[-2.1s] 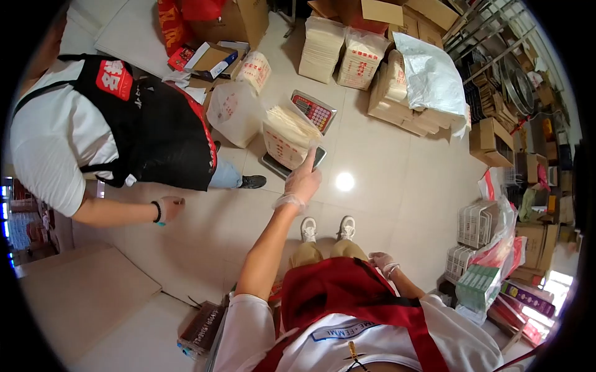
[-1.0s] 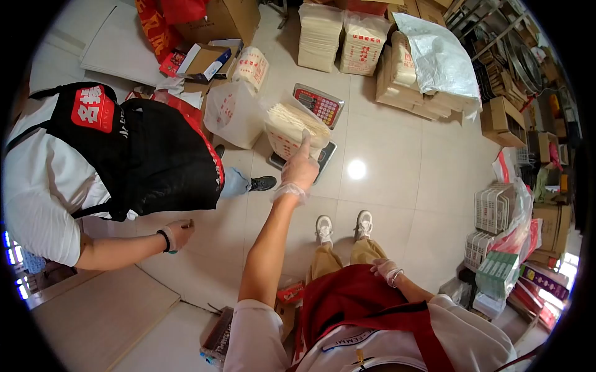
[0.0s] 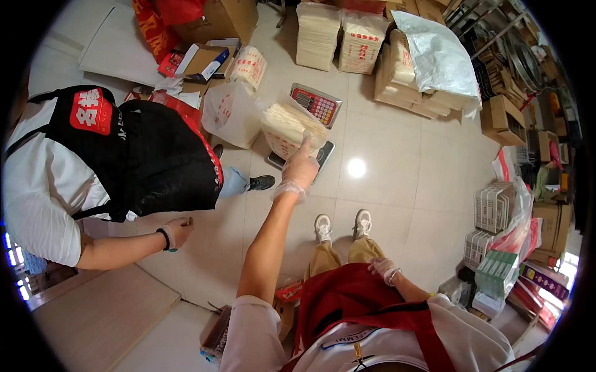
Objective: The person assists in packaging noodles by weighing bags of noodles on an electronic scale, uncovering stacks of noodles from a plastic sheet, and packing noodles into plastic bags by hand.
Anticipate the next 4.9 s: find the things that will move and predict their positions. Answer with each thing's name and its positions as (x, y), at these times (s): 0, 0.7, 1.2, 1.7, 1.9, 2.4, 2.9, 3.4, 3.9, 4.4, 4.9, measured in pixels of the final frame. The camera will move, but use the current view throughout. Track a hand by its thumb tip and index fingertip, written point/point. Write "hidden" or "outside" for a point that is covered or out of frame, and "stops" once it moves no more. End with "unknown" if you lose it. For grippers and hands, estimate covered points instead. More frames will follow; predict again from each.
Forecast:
left hand: (310, 161)/(304, 134) (314, 162)/(309, 137) (313, 165)/(308, 143) (306, 232)/(303, 217) (310, 270)/(308, 265) (328, 264)/(332, 258) (317, 264)/(321, 262) (308, 260)/(312, 260) (349, 234)/(355, 232) (367, 218)/(374, 214) (373, 218)/(379, 213)
right hand: (374, 262)/(369, 261) (376, 261)/(372, 259) (375, 259)/(372, 258) (381, 258)/(377, 255) (384, 259)/(379, 256) (386, 258)/(382, 256) (388, 250)/(383, 248) (384, 231)/(380, 232) (429, 177)/(424, 182) (449, 164)/(443, 171) (451, 157)/(445, 164)

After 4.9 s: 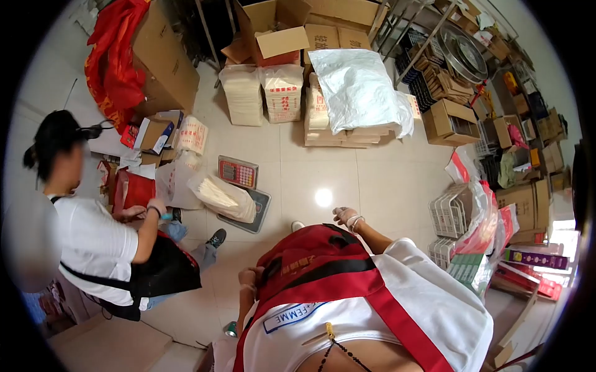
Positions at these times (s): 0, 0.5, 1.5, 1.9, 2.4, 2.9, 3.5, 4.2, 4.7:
left hand: (256, 272)/(261, 268) (251, 279)/(256, 274) (204, 310)/(207, 307) (212, 313)/(214, 311) (203, 309)/(207, 306) (214, 308)/(216, 305) (217, 309)/(218, 307) (212, 306)/(213, 304) (212, 304)/(215, 303)
right hand: (335, 208)/(334, 214) (330, 219)/(328, 222) (282, 266)/(283, 266) (281, 280)/(285, 278) (282, 283)/(287, 281) (287, 286)/(289, 283) stops

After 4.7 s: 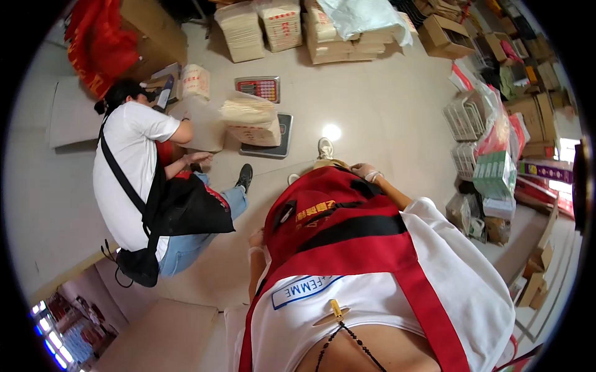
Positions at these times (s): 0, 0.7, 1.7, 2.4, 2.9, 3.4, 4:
left hand: (263, 230)/(266, 228) (262, 219)/(265, 217) (265, 218)/(267, 216) (266, 221)/(266, 219) (258, 213)/(259, 212) (215, 98)/(216, 102) (216, 84)/(211, 82)
right hand: (351, 170)/(352, 169) (347, 162)/(346, 163) (347, 160)/(346, 160) (346, 160)/(346, 160) (341, 151)/(341, 150) (291, 98)/(295, 105) (268, 90)/(279, 96)

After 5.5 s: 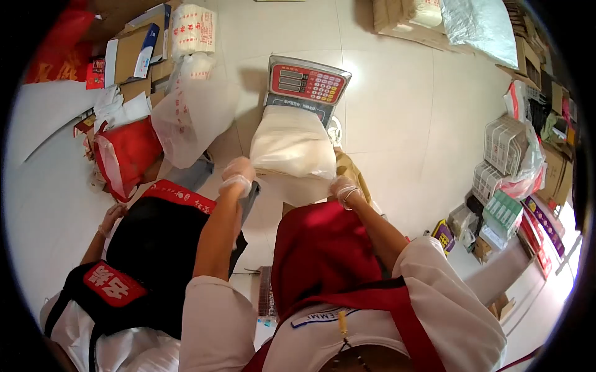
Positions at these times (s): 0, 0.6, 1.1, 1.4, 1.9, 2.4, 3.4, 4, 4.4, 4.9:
open plastic bag of dried noodles: (292, 151) (323, 203) (416, 166) (450, 125) (438, 70) (442, 62) (442, 59) (449, 43) stops
left hand: (246, 167)/(245, 169) (276, 238)/(272, 234) (403, 211)/(398, 213) (452, 139)/(447, 140) (442, 54)/(437, 54) (450, 32)/(446, 34) (442, 24)/(440, 24) (455, 25)/(444, 21) stops
right hand: (338, 191)/(338, 189) (379, 235)/(380, 232) (466, 189)/(464, 186) (496, 154)/(494, 152) (477, 90)/(476, 92) (476, 70)/(475, 72) (480, 70)/(478, 63) unknown

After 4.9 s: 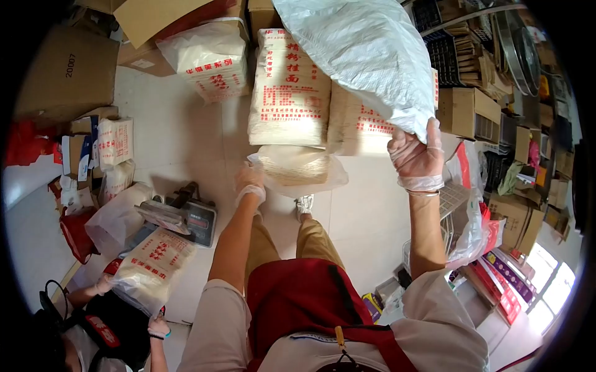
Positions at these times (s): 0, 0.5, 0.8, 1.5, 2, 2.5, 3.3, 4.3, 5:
open plastic bag of dried noodles: (296, 167) (297, 167) (300, 165) (293, 158) (287, 159) (296, 159) stops
white plastic sheet: (368, 56) (351, 79) stops
left hand: (258, 166)/(251, 167) (253, 171)/(247, 172) (253, 177)/(254, 178) (261, 317)/(264, 314) (280, 314)/(282, 312) (271, 309)/(276, 309) (272, 305)/(277, 305) (274, 305)/(279, 305) (271, 309)/(276, 309)
right hand: (437, 122)/(414, 111) (349, 150)/(342, 154) (334, 180)/(329, 183) (310, 205)/(313, 186) (268, 200)/(272, 190) (272, 155)/(268, 142) (300, 132)/(291, 111) (296, 136)/(294, 111) (303, 130)/(306, 124)

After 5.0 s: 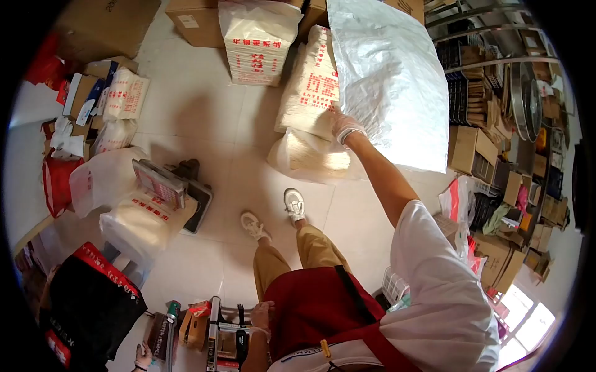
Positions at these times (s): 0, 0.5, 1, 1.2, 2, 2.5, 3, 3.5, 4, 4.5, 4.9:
open plastic bag of dried noodles: (313, 156) (313, 156) (313, 156) (313, 156) (313, 156) (304, 170) (307, 177) (305, 183) (301, 191) (297, 193) (263, 228)
left hand: (267, 303)/(272, 304) (258, 310)/(262, 309) (234, 324)/(242, 323) (219, 330)/(226, 329) (273, 214)/(271, 201) (301, 133)/(285, 126) (291, 151)/(288, 153) (274, 170)/(271, 173) (264, 201)/(263, 205) (231, 241)/(234, 242) (179, 311)/(183, 307)
right hand: (334, 124)/(336, 120) (323, 130)/(331, 129) (305, 247)/(315, 247) (297, 247)/(304, 246) (382, 184)/(389, 178) (364, 161)/(368, 153) (359, 172)/(361, 172) (349, 199)/(351, 201) (343, 198)/(345, 197) (335, 214)/(337, 213) (275, 282)/(275, 275)

